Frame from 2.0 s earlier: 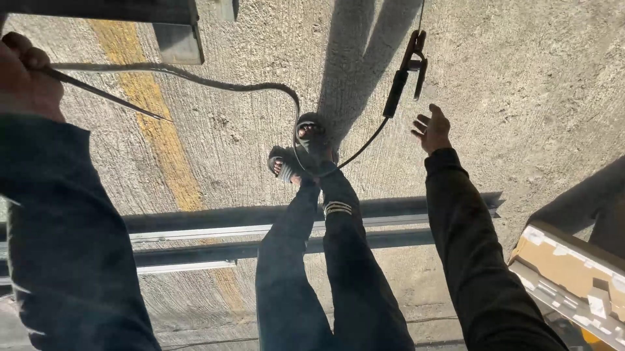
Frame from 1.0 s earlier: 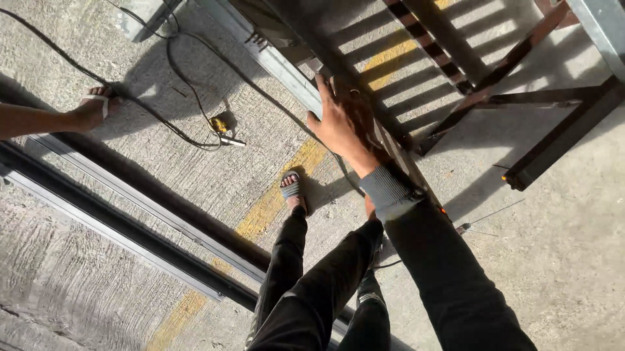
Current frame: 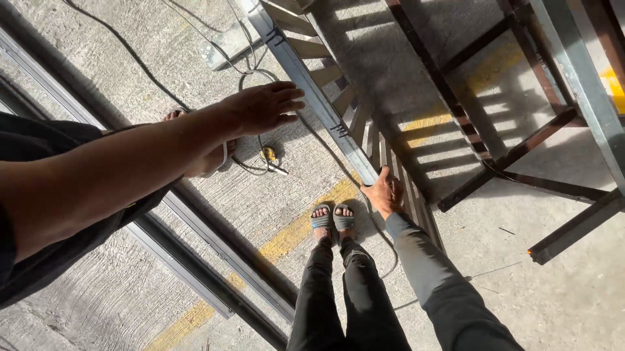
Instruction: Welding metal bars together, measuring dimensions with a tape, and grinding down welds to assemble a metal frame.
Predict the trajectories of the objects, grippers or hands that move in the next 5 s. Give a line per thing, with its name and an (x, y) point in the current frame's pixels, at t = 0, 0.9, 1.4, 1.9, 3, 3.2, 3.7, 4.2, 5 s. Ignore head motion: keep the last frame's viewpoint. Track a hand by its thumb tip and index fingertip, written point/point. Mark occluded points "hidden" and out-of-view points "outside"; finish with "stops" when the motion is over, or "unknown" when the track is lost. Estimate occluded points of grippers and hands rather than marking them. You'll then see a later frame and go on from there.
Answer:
bunch of welding rods: hidden hidden hidden (192, 335) (302, 178) (287, 192) (296, 194) (266, 212) (263, 216)
slatted metal panel: (327, 102) (329, 85) (336, 69) (318, 75) (315, 60) (345, 63) (322, 84) (289, 96) (294, 93)
left hand: (280, 128)/(282, 124) (311, 184)/(316, 178) unknown
right hand: (360, 188)/(378, 174) (368, 187)/(377, 166) (380, 173)/(393, 148) (360, 179)/(379, 146) (367, 187)/(377, 160) (390, 176)/(401, 157) (353, 185)/(361, 171) (312, 209)/(320, 180) (309, 201)/(319, 179)

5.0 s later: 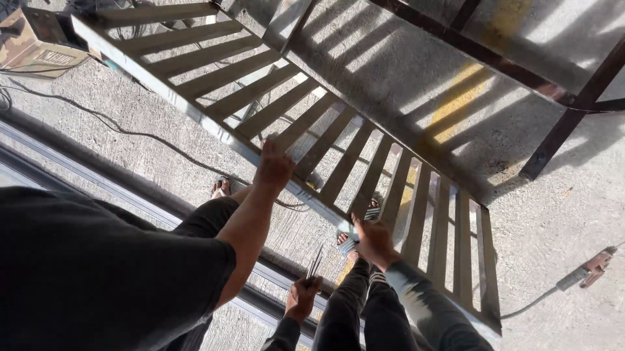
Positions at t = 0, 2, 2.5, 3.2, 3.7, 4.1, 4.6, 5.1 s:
bunch of welding rods: (313, 268) outside outside outside outside outside outside outside
slatted metal panel: (303, 132) (343, 185) stops
left hand: (322, 280)/(321, 291) outside outside outside outside outside outside outside
right hand: (355, 235)/(356, 211) outside/(545, 345) outside outside outside outside outside outside

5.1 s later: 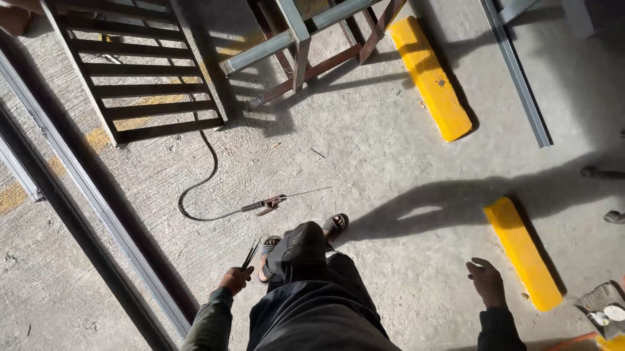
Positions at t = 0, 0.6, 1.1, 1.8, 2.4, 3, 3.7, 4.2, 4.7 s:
bunch of welding rods: (249, 258) (304, 198) (324, 215) (311, 223) (107, 239) outside (12, 60) (52, 49) (43, 34)
white marking chalk stick: (112, 60) (112, 60) (112, 60) (112, 60) (112, 60) (112, 60) (112, 60) (114, 64) (142, 52)
left hand: (254, 266)/(250, 280) (310, 208)/(312, 223) (336, 221)/(347, 230) (308, 229)/(307, 229) (140, 252)/(144, 254) outside/(8, 170) (33, 89)/(35, 93) (67, 73)/(65, 70) (104, 46)/(104, 41)
right hand: (470, 263)/(471, 260) (472, 146)/(470, 145) (429, 76)/(428, 73) (285, 41)/(279, 43) (130, 73)/(129, 73) (47, 31)/(58, 30) (120, 46)/(127, 48) (116, 67)/(119, 63) (142, 52)/(151, 52)

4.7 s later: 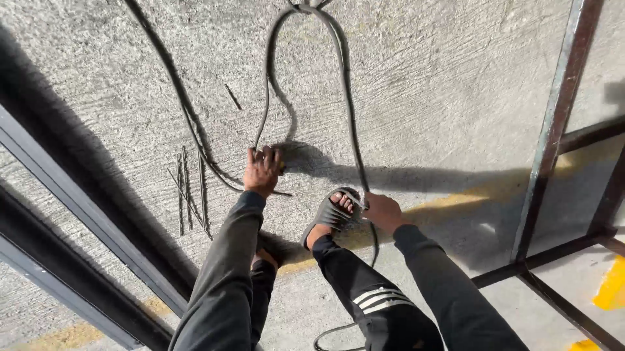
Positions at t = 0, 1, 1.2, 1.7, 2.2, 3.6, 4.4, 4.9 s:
yellow tape measure: (270, 161) outside hidden hidden hidden outside outside outside
white marking chalk stick: (355, 201) outside hidden hidden hidden hidden hidden hidden
right hand: (362, 211)/(365, 198) outside unknown

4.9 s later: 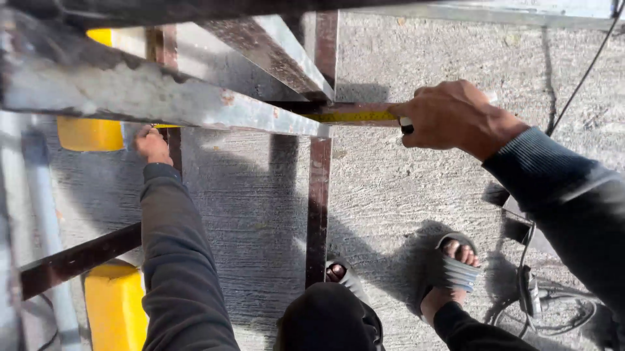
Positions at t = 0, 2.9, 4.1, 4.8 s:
yellow tape measure: (410, 119) outside (603, 173) (603, 173)
left hand: (153, 118)/(148, 113) (239, 121)/(248, 124) (343, 152)/(345, 145) (341, 157)/(345, 148)
right hand: (411, 142)/(396, 118) (615, 173)/outside (456, 108)/(455, 106) (454, 105)/(454, 106)

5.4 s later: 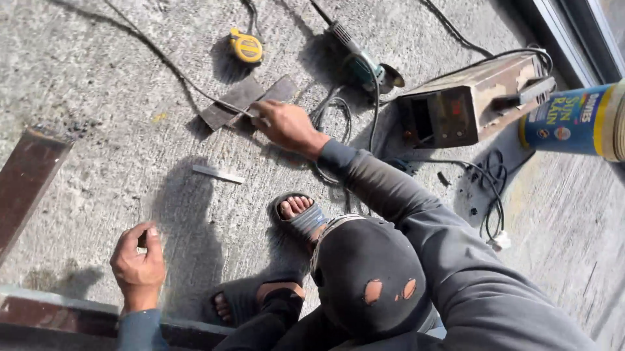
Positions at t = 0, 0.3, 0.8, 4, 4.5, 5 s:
teal angle grinder: (361, 63) (352, 57) (363, 33) (181, 139) (169, 152) (161, 152)
left hand: (148, 234)/(149, 228) (164, 213)/(163, 204) (215, 166)/(215, 157) unknown
right hand: (254, 121)/(251, 109) (364, 45)/(358, 37) outside (170, 190)/(156, 154) (149, 197)/(139, 158) (142, 197)/(134, 163)

